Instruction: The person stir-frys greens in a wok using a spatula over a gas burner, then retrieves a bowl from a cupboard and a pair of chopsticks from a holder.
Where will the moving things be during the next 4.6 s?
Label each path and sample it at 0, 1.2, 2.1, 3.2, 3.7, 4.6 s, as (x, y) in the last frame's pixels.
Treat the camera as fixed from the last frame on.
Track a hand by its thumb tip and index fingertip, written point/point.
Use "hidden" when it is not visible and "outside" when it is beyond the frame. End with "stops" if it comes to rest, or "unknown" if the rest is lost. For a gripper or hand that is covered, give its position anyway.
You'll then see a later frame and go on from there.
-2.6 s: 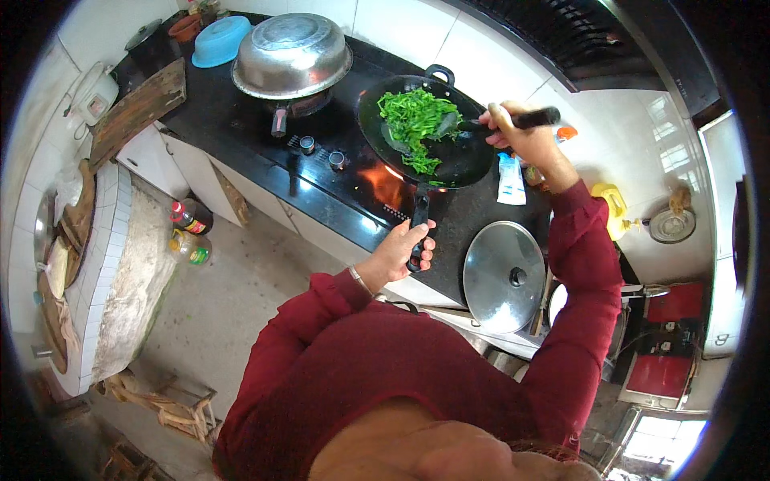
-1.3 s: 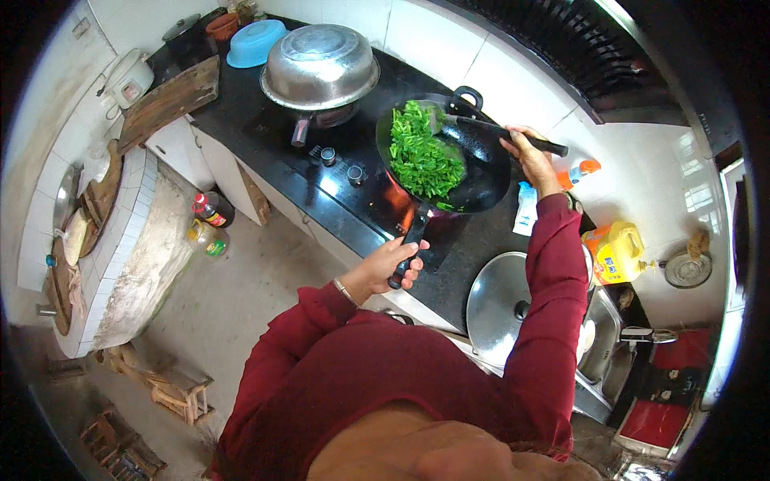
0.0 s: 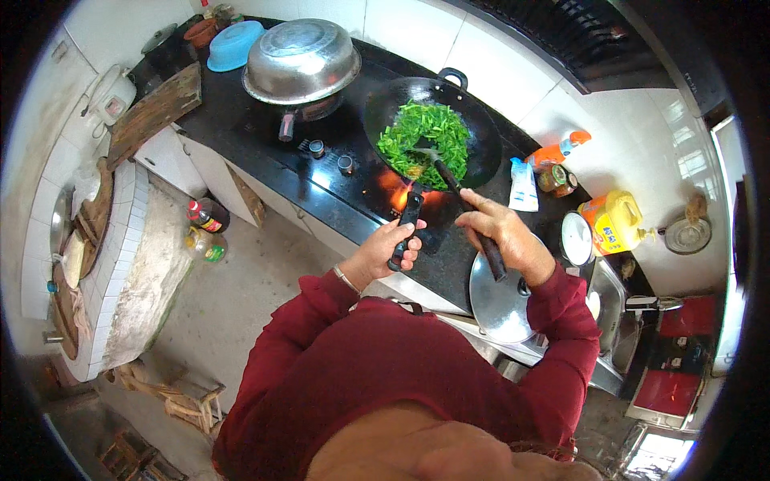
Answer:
metal spatula with black handle: (457, 192) (502, 162) (490, 120) (484, 114) (518, 130) (476, 109)
left hand: (412, 224)/(421, 226) (430, 229)/(437, 229) stops
right hand: (477, 235)/(468, 222) (530, 181)/(521, 174) (500, 113)/(500, 116) (512, 89)/(503, 97) (533, 121)/(526, 123) (506, 104)/(498, 103)

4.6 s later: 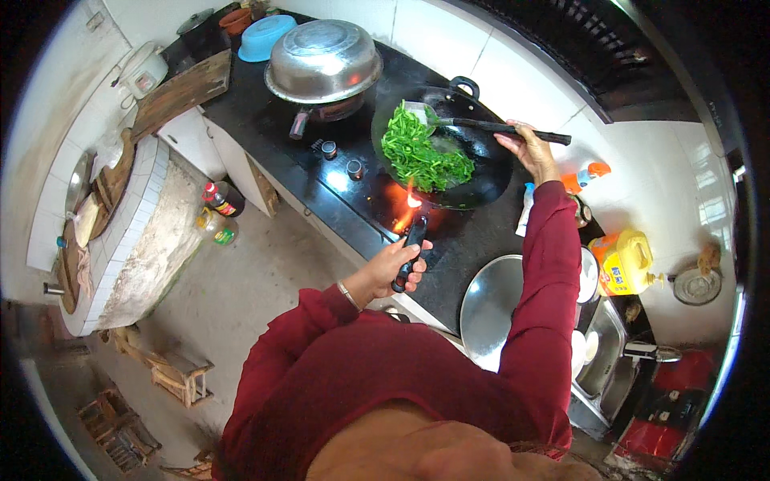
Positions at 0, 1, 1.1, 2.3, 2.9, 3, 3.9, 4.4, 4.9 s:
metal spatula with black handle: (487, 126) (474, 195) (475, 188) (456, 197) (453, 206) (460, 206) (487, 206) (471, 151) (502, 188)
left hand: (419, 246)/(428, 246) (420, 245)/(430, 243) (422, 244)/(432, 244) (247, 423)/(293, 437) (235, 437)/(260, 454) (222, 419)/(272, 442) (448, 277)/(451, 278) (445, 275)/(446, 275) (442, 276)/(445, 276)
right hand: (518, 124)/(510, 122) (483, 226)/(476, 216) (483, 216)/(478, 206) (476, 234)/(468, 222) (471, 244)/(461, 231) (476, 235)/(467, 224) (490, 217)/(488, 207) (481, 145)/(478, 143) (528, 182)/(527, 193)

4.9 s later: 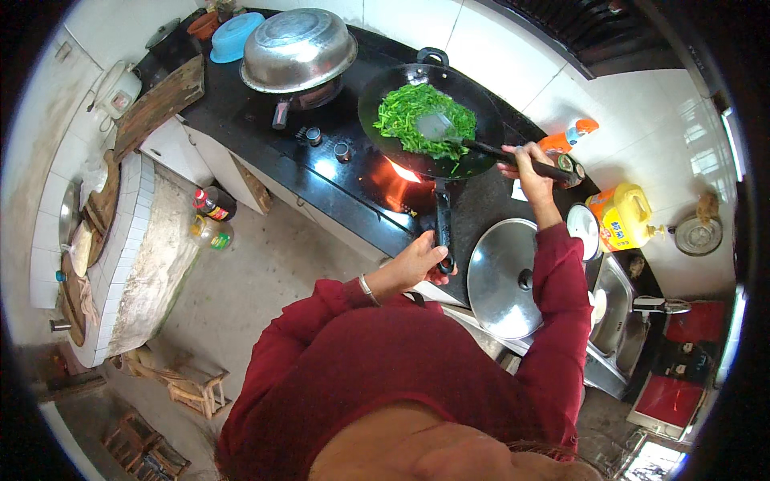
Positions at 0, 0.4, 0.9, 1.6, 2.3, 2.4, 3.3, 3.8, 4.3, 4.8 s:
metal spatula with black handle: (494, 153) (494, 150) (483, 157) (521, 123) (529, 117) (520, 116) (513, 123) (499, 119) (524, 109) (472, 85)
right hand: (521, 144)/(521, 156) (522, 149)/(520, 156) (508, 150)/(504, 159) (529, 77)/(533, 94) (535, 96)/(539, 104) (533, 107)/(534, 111) (533, 116)/(529, 117) (516, 115)/(510, 112) (543, 113)/(541, 109) (504, 86)/(498, 82)

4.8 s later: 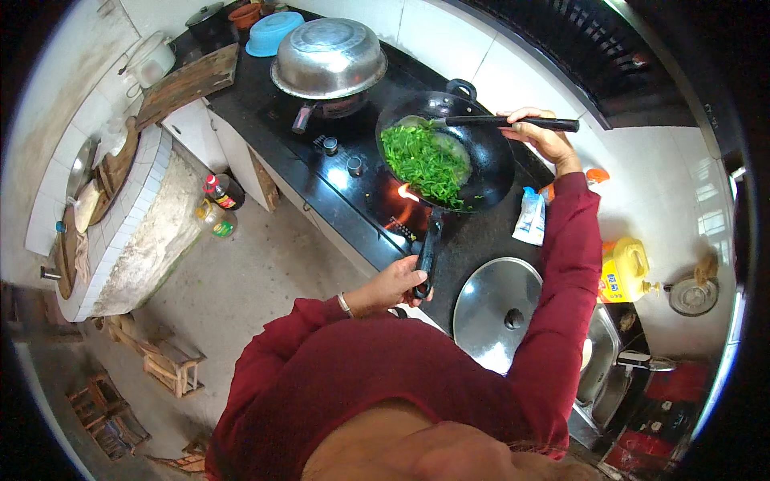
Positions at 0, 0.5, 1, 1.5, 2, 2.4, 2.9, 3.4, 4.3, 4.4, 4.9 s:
metal spatula with black handle: (487, 121) (501, 209) (524, 180) (510, 155) (489, 136) (462, 114) (485, 120) (493, 193) (501, 187) (500, 186) (482, 176)
right hand: (518, 126)/(513, 122) (522, 235)/(514, 228) (543, 207)/(536, 201) (530, 166)/(523, 160) (497, 137)/(493, 133) (468, 95)/(468, 98) (507, 90)/(501, 99) (531, 196)/(521, 201) (537, 197)/(528, 200) (534, 199)/(525, 202) (536, 220)/(523, 217)

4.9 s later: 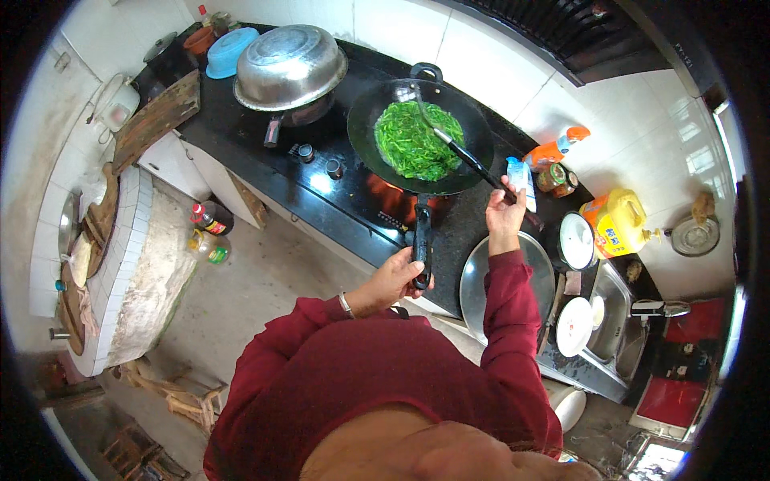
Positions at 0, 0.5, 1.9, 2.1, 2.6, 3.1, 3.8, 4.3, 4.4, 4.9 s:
metal spatula with black handle: (463, 155) (487, 161) (473, 162) (473, 162) (473, 174) (464, 167) (470, 181) (468, 182) (478, 165) (442, 150)
right hand: (525, 189)/(511, 189) (531, 215)/(522, 216) (502, 171)/(494, 173) (503, 173)/(495, 173) (517, 195)/(500, 182) (479, 233)/(484, 205) (474, 261)/(465, 263) (479, 251)/(485, 247) (491, 239)/(497, 226) (465, 187)/(464, 161)

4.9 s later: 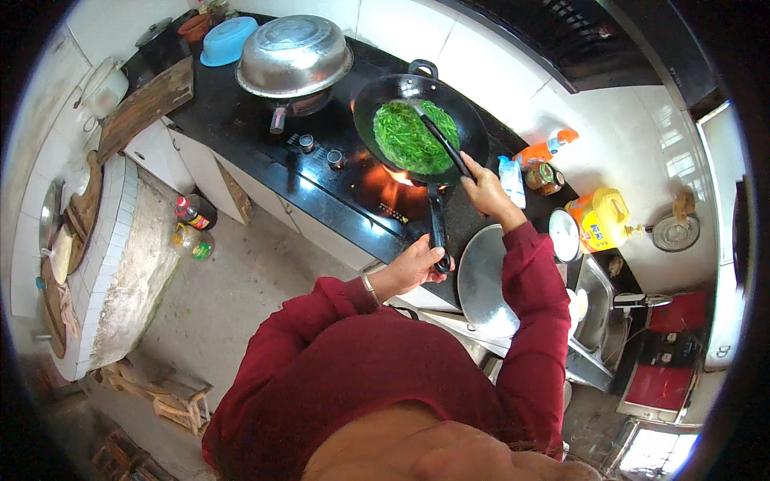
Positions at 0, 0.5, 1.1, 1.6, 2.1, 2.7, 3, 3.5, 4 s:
metal spatula with black handle: (445, 144) (461, 157) (475, 153) (482, 173) (467, 184) (446, 174) (442, 177) (451, 178) (456, 185)
left hand: (442, 248)/(448, 242) (447, 248)/(450, 245) (449, 248)/(451, 246) (448, 249)/(449, 247) (458, 247)/(457, 247) (454, 251)/(462, 242) (448, 256)/(458, 238) (433, 277)/(445, 262) (351, 290)/(360, 281)
right hand: (467, 180)/(464, 156) (483, 200)/(483, 178) (490, 200)/(493, 178) (507, 229)/(506, 204) (506, 237)/(502, 208) (474, 238)/(477, 201) (461, 244)/(472, 202) (466, 254)/(474, 217) (493, 227)/(486, 215)

